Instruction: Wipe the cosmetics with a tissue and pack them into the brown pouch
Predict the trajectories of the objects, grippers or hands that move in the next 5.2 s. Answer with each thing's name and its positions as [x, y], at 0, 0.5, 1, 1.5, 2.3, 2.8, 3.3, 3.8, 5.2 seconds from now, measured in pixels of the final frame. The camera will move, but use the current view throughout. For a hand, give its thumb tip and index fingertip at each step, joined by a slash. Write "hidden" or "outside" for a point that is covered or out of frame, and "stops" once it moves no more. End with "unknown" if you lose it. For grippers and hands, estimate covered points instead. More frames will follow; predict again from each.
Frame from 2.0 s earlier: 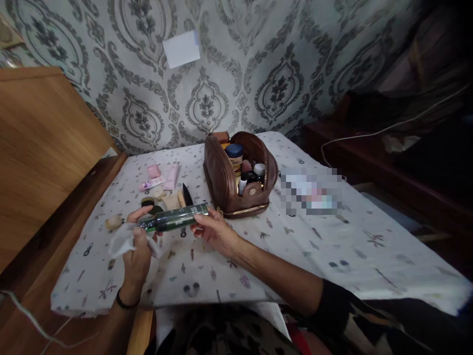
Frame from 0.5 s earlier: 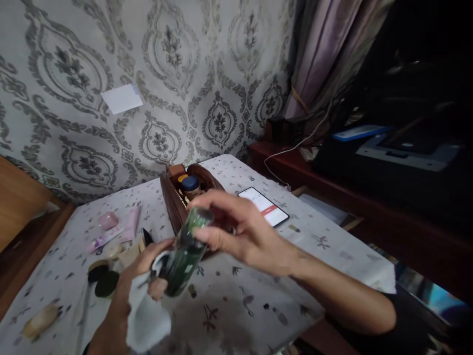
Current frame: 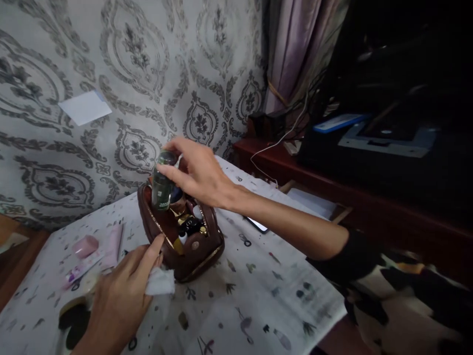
green bottle: [163, 180] [153, 200] [156, 199] [156, 199] [144, 200] [144, 200] hidden hidden hidden
white tissue: [160, 282] [163, 283] [161, 283] [149, 300] [113, 248] [117, 250] [69, 274] [138, 265] [97, 344]
black tube with silver cap: [130, 269] [130, 269] [130, 269] [130, 269] [130, 269] [130, 269] [130, 269] [130, 269] [127, 346]
left hand: [155, 261]/[164, 238] [153, 264]/[163, 238] [154, 264]/[165, 233] [145, 280]/[147, 245] [104, 256]/[105, 250] [113, 253]/[109, 251] [73, 276]/[83, 274] [137, 270]/[132, 271] [109, 312]/[117, 295]
right hand: [157, 166]/[162, 158] [147, 192]/[147, 187] [159, 197]/[153, 194] [158, 188]/[156, 192] [111, 272]/[158, 282] [118, 353]/outside [136, 317]/[141, 311] [140, 321]/[141, 317] outside

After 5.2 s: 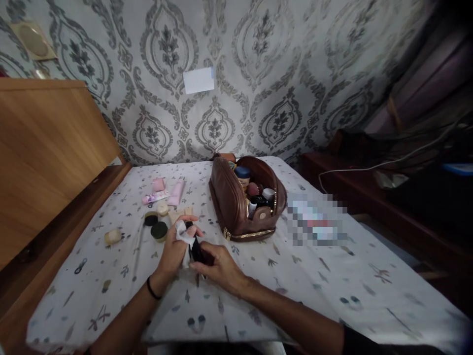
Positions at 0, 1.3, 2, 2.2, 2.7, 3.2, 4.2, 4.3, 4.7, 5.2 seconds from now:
white tissue: [184, 240] hidden [175, 236] [180, 243] [175, 235] [163, 231] [165, 237] [164, 238] [164, 238] [189, 247]
black tube with silver cap: [198, 252] [204, 255] [186, 239] [188, 238] [192, 245] [183, 240] [185, 245] [185, 245] [183, 248] [187, 219]
right hand: [189, 265]/[202, 264] [211, 241]/[208, 246] [197, 264]/[189, 249] [196, 260]/[194, 261] [200, 264]/[207, 262] [198, 256]/[200, 260] [198, 267]/[203, 268] [197, 266]/[203, 267] [193, 265]/[197, 279] [199, 254]/[199, 264]

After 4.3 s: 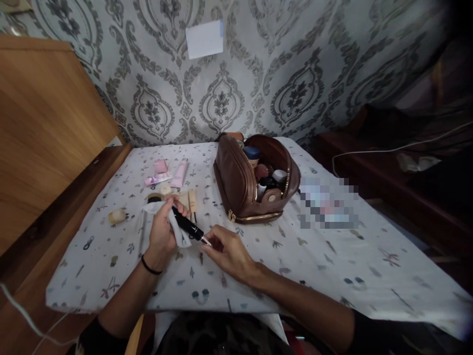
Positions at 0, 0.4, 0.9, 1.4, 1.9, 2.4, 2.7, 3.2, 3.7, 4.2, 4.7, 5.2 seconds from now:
white tissue: [169, 219] [168, 219] [194, 228] [198, 235] [183, 231] [236, 205] [239, 208] [242, 212] [236, 214] [166, 190] [143, 180] [197, 223]
black tube with silver cap: [189, 226] [188, 229] [191, 201] [212, 216] [215, 227] [314, 113] [253, 119] [242, 132] hidden hidden hidden hidden
left hand: [177, 197]/[177, 201] [176, 200]/[178, 197] [213, 231]/[216, 213] [206, 225]/[204, 224] [190, 201]/[194, 216] [250, 196]/[255, 186] [251, 205]/[261, 195] [251, 205]/[261, 195] [246, 208]/[255, 196] [168, 195]/[174, 185] [147, 185]/[151, 179] [186, 220]/[191, 214]
right hand: [202, 246]/[208, 247] [199, 245]/[202, 258] [204, 235]/[203, 244] [216, 225]/[216, 214] [232, 228]/[226, 208] [329, 113]/[327, 100] [261, 114]/[254, 107] [247, 134]/[243, 139] [255, 123]/[251, 132] [263, 182]/[276, 201] [207, 229]/[211, 236] [208, 225]/[206, 223]

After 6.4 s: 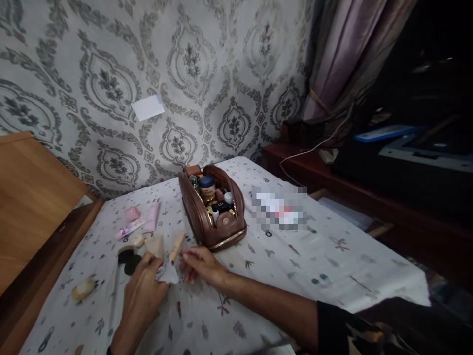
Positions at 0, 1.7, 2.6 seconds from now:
white tissue: [169, 274] [143, 261] [128, 316]
large pink tube: [152, 216] [162, 235] [158, 306]
left hand: [161, 273]/[164, 276] [156, 245]/[154, 239] [149, 266]/[156, 264]
right hand: [177, 255]/[180, 261] [174, 259]/[171, 246] [170, 334]/[157, 308]

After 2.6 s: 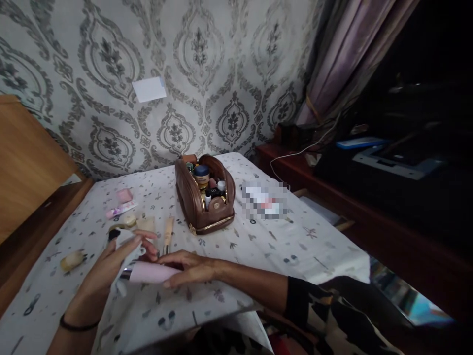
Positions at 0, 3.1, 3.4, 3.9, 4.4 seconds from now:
white tissue: [124, 276] [159, 237] [180, 270] [135, 231] [147, 240]
large pink tube: [150, 273] [177, 260] [171, 244] [162, 265] [170, 253]
left hand: [145, 236]/[151, 236] [160, 237]/[158, 218] [178, 263]/[155, 235] [134, 224]/[134, 219] [141, 226]/[139, 224]
right hand: [161, 292]/[149, 274] [166, 239]/[164, 247] [169, 235]/[167, 235] [157, 254]/[149, 252] [161, 249]/[157, 251]

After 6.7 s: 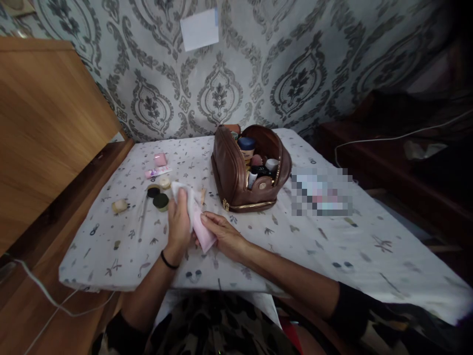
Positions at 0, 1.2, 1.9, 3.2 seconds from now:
white tissue: [188, 202] [198, 245] [237, 183] hidden
large pink tube: [202, 230] [204, 220] [320, 157] [239, 150]
left hand: [177, 186]/[186, 192] [206, 248]/[208, 240] [229, 183]/[250, 167] [221, 178]/[249, 153]
right hand: [200, 215]/[197, 223] [210, 204]/[206, 205] [324, 165]/[303, 180] [245, 149]/[238, 146]

